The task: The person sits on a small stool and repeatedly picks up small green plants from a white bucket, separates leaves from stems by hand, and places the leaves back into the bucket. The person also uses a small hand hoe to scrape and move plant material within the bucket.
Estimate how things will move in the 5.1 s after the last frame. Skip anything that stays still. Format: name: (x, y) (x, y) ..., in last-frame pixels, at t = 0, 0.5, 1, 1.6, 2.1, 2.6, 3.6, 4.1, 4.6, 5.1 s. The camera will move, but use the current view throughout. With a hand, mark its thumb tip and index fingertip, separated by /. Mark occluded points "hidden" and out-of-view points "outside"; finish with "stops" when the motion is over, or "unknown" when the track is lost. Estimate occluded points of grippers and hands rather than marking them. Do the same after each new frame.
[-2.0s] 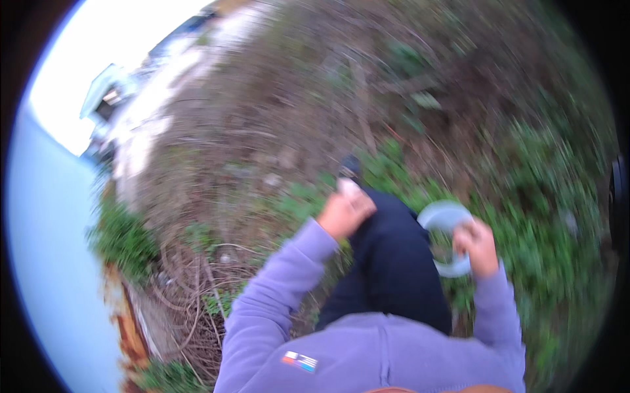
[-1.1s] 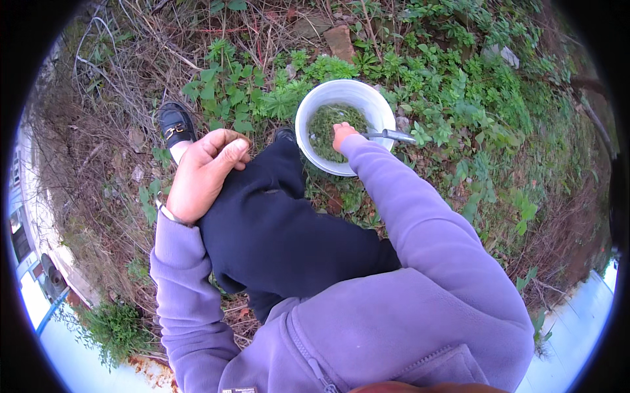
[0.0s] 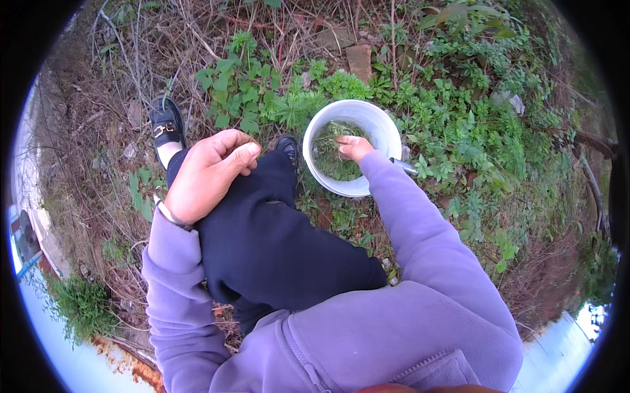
bunch of small green plant sprigs: (333, 140) (221, 127) (99, 292) (127, 286) (132, 293) (141, 295) (130, 284) (131, 288) (134, 272) (149, 294)
left hand: (256, 146)/(256, 154) (128, 144)/(186, 84) (91, 296)/(90, 267) (113, 290)/(115, 268) (125, 296)/(124, 288) (131, 287)/(134, 279) (136, 289)/(137, 277) (130, 294)/(133, 285) (131, 301)/(134, 295) (139, 299)/(142, 289)
right hand: (340, 150)/(335, 139) (288, 185)/(246, 124) (123, 294)/(100, 283) (143, 292)/(132, 280) (115, 278)/(113, 269) (123, 290)/(121, 284) (115, 270)/(117, 265) (115, 271)/(117, 266) (110, 229)/(111, 230) (121, 286)/(125, 276)

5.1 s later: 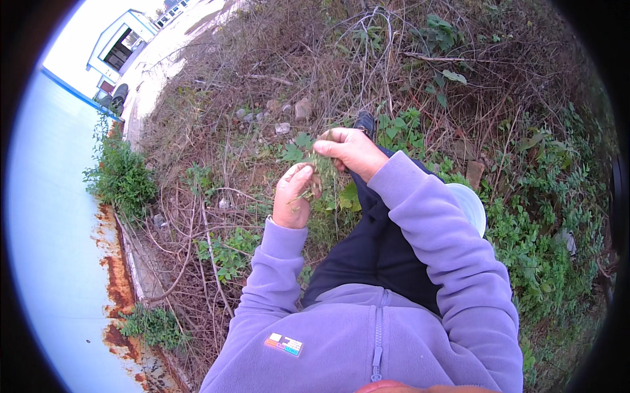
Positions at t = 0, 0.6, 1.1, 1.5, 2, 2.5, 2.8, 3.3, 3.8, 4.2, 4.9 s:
bunch of small green plant sprigs: (323, 171) (319, 176) (331, 169) (311, 180) (327, 170) (333, 158) (335, 167) (326, 161) (322, 164) (329, 165) (323, 162)
left hand: (307, 168)/(313, 167) (323, 184)/(328, 177) (302, 171)/(309, 166) (308, 172)/(316, 169) (307, 168)/(320, 164) (307, 173)/(309, 174) (286, 166)/(292, 163) (282, 166)/(285, 160) (298, 167)/(297, 160) (264, 162)/(277, 164) (294, 170)/(300, 173)
right hand: (317, 145)/(317, 148) (312, 185)/(305, 177) (321, 142)/(318, 138) (303, 189)/(298, 180) (312, 147)/(310, 151) (334, 119)/(329, 124) (323, 130)/(321, 137) (310, 163)/(316, 156) stops

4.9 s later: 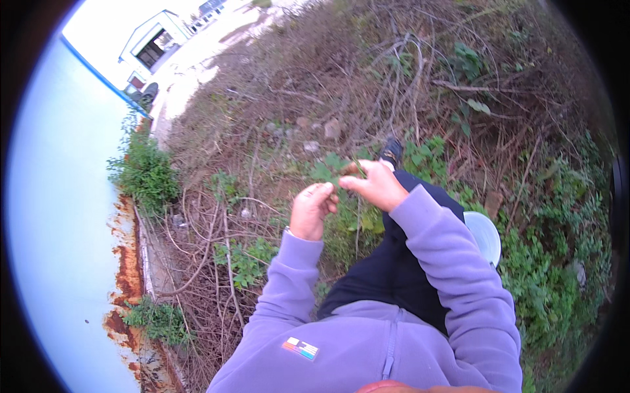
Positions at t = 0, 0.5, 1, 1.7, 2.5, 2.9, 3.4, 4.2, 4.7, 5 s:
bunch of small green plant sprigs: (354, 182) (358, 189) (362, 186) (369, 179) (363, 162) (367, 169) (349, 173) (347, 186) (348, 193) (349, 196)
left hand: (327, 186)/(331, 190) (340, 186)/(345, 193) (344, 186)/(348, 193) (334, 189)/(317, 169) (423, 283)/(461, 252) (339, 171)/(336, 155) (344, 180)/(347, 176) (330, 182)/(335, 179) (342, 191)/(345, 189) (344, 197)/(347, 194)
right hand: (344, 181)/(346, 175) (348, 177)/(348, 175) (352, 167)/(352, 166) (361, 162)/(358, 156) (360, 150)/(359, 157) (363, 145)/(355, 158) (359, 156)/(352, 157) (345, 174)/(343, 173) (343, 180)/(340, 183) (342, 182)/(338, 187)

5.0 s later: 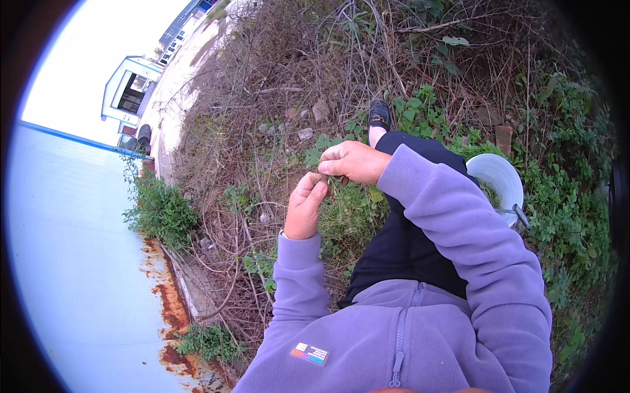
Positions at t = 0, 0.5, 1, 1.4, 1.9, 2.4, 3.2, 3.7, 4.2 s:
left hand: (324, 183)/(326, 179) (324, 180)/(327, 177) (314, 179)/(320, 173) (314, 179)/(319, 170) (308, 183)/(316, 192) (335, 183)/(335, 183) (308, 181)/(318, 182) (319, 183)/(320, 179) (306, 185)/(317, 184)
right hand: (318, 168)/(318, 174) (316, 160)/(319, 163) (316, 164)/(315, 166) (313, 162)/(309, 165) (316, 153)/(314, 156) (321, 154)/(324, 148) (319, 161)/(324, 163) (321, 173)/(328, 170) (314, 171)/(316, 172)

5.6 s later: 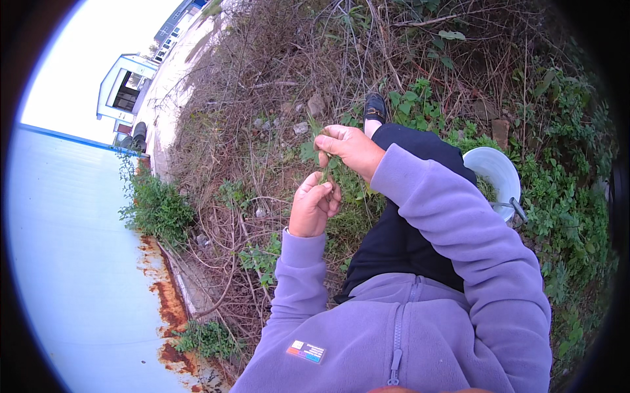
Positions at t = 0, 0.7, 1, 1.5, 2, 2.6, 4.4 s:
left hand: (326, 184)/(328, 181) (309, 175)/(315, 161) (318, 178)/(326, 174) (306, 174)/(318, 158) (326, 174)/(332, 179) (333, 183)/(337, 179) (429, 156)/(430, 151)
right hand: (315, 140)/(315, 149) (310, 152)/(307, 157) (312, 150)/(311, 158) (312, 144)/(309, 147) (316, 144)/(311, 146) (313, 143)/(309, 142) (402, 142)/(393, 145)

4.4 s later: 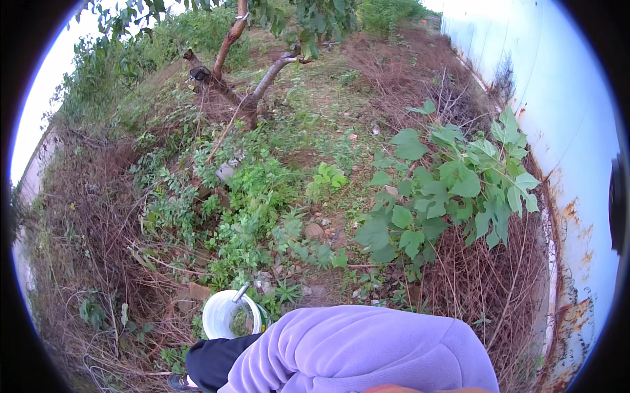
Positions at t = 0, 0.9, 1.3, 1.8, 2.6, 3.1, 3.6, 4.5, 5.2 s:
left hand: (199, 382)/(198, 379) outside outside outside outside outside outside outside outside

